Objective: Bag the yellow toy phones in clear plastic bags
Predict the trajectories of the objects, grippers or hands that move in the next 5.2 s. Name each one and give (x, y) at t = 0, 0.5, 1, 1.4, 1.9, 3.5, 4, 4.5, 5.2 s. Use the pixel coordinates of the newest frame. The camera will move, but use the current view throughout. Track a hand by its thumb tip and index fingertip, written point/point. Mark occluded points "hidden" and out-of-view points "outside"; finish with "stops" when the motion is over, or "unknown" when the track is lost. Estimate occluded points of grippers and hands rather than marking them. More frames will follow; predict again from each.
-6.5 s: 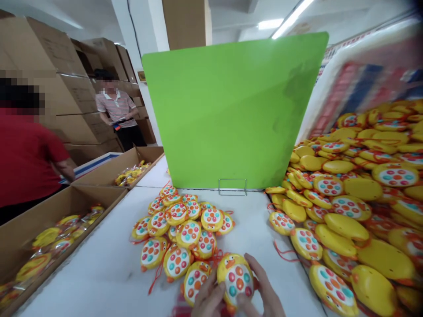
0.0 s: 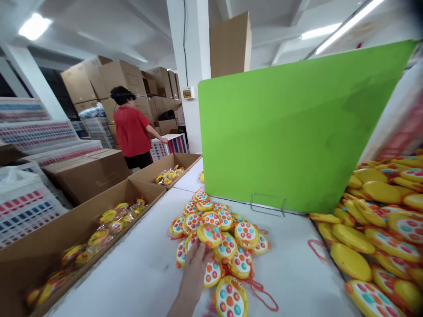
yellow toy phone: hidden outside outside outside outside outside outside (229, 262) (238, 225)
yellow toy phone: (373, 301) (373, 301) (373, 301) (373, 301) (373, 301) (373, 301) (373, 301) (373, 301) (277, 313)
left hand: (206, 244)/(204, 240) (237, 287)/(235, 277) (255, 304)/(252, 290) (251, 311)/(252, 298) outside (246, 314)/(236, 296) outside/(236, 293) (231, 267)/(221, 251) unknown

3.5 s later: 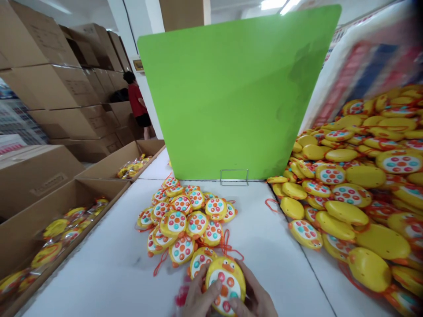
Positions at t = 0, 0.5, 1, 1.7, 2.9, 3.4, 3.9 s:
yellow toy phone: (225, 284) (221, 282) (200, 241) (188, 196) stops
yellow toy phone: (305, 233) (305, 233) (305, 233) (239, 267) (231, 274) (174, 223) (174, 225)
yellow toy phone: (292, 208) (292, 208) (292, 208) (292, 208) (292, 208) (288, 205) (245, 248)
left hand: (214, 279)/(208, 265) (215, 282)/(207, 264) (199, 244)/(191, 233) unknown
right hand: (236, 295)/(232, 263) (236, 291)/(231, 263) (276, 253)/(275, 237) (250, 281)/(241, 259) (235, 277)/(229, 255) (284, 205)/(287, 200) (258, 241)/(251, 232)

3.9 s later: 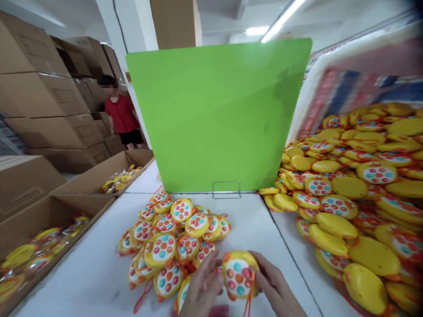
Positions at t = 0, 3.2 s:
yellow toy phone: (240, 274) (181, 237)

